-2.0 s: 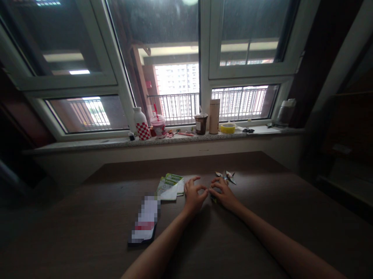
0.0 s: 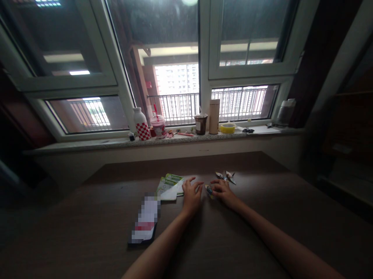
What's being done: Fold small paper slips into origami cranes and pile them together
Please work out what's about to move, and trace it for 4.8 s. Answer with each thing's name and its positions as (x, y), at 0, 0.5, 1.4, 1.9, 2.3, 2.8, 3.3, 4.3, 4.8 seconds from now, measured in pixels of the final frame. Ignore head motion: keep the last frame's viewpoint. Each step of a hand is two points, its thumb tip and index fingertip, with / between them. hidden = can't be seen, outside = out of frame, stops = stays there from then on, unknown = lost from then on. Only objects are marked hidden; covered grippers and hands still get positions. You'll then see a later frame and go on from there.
left hand: (200, 186)/(204, 183) (205, 191)/(205, 193) (206, 191)/(206, 193) (206, 193)/(206, 195) (205, 191)/(205, 194) (204, 190)/(204, 192) (204, 191)/(204, 193) (205, 193)/(204, 195) (203, 190)/(204, 193)

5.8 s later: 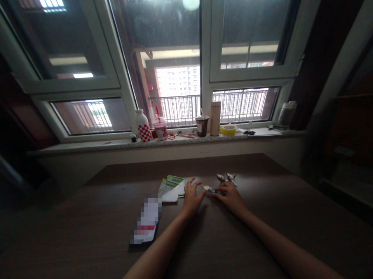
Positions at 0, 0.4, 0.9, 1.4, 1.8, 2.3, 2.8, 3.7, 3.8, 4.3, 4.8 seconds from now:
origami paper crane: (209, 189) (214, 187) (220, 182) stops
printed paper slip: hidden hidden hidden hidden hidden hidden hidden (184, 182) (185, 183) (197, 183) (203, 192)
left hand: (203, 191)/(202, 184) (206, 197)/(207, 191) (207, 197)/(208, 192) (205, 197)/(205, 190) (200, 195)/(191, 184) (199, 194)/(191, 185) (184, 191)/(185, 185) (188, 190)/(191, 189) (188, 189)/(190, 189) (200, 191)/(203, 186) (204, 194)/(208, 192)
right hand: (213, 193)/(214, 190) (216, 190)/(218, 189) (220, 185)/(223, 185) (221, 186)/(224, 183) (214, 195)/(210, 190) (210, 200)/(205, 196) (210, 201)/(205, 196) (210, 200)/(205, 196) (210, 200)/(205, 196) (212, 197)/(206, 191) (214, 196)/(209, 195)

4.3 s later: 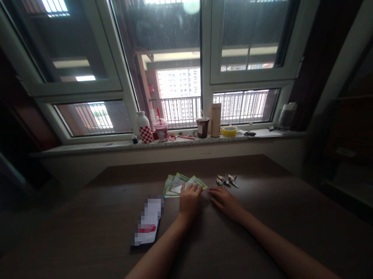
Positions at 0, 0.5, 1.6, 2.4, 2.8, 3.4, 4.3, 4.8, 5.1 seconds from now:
printed paper slip: (198, 184) (204, 193) (204, 195) (206, 196) (206, 193) (207, 194) (207, 193) (207, 196) (207, 197)
left hand: (201, 192)/(204, 188) (205, 195)/(209, 194) (205, 198)/(201, 188) (204, 199)/(206, 195) (208, 197)/(205, 198) (204, 196)/(205, 189) (207, 198)/(208, 196) (207, 201)/(209, 201) (203, 198)/(206, 196)
right hand: (213, 199)/(207, 193) (215, 197)/(210, 196) (214, 201)/(208, 197) (215, 205)/(209, 201) (215, 199)/(211, 201) (215, 195)/(210, 191) (213, 199)/(208, 198) stops

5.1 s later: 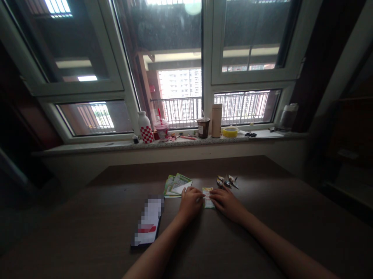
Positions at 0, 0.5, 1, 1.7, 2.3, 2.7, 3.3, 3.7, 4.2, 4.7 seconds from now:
left hand: (203, 199)/(206, 197) (202, 199)/(204, 198) (201, 199)/(203, 197) (201, 199)/(202, 198) (201, 199)/(203, 197) (202, 198)/(203, 197) (204, 198)/(204, 190) stops

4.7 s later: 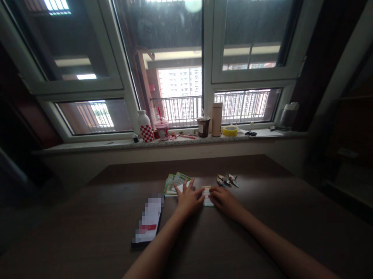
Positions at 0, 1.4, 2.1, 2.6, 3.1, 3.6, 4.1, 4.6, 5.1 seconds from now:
left hand: (205, 196)/(205, 188) (208, 202)/(204, 191) (208, 202)/(204, 190) (210, 205)/(204, 190) (210, 205)/(204, 190) unknown
right hand: (212, 198)/(209, 199) (211, 197)/(209, 199) (214, 207)/(208, 198) (215, 199)/(212, 199) (213, 198)/(210, 200) (215, 195)/(211, 190) (215, 194)/(212, 187) (213, 193)/(212, 193) (212, 196)/(212, 193)

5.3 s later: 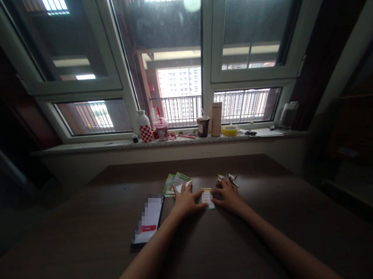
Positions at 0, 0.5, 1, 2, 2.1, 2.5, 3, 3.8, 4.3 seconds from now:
right hand: (212, 200)/(211, 193) (214, 209)/(210, 194) (214, 210)/(211, 196) (214, 193)/(212, 193) (215, 193)/(211, 191) (215, 193)/(211, 188) (212, 196)/(211, 194) (213, 204)/(210, 194) (214, 210)/(210, 194)

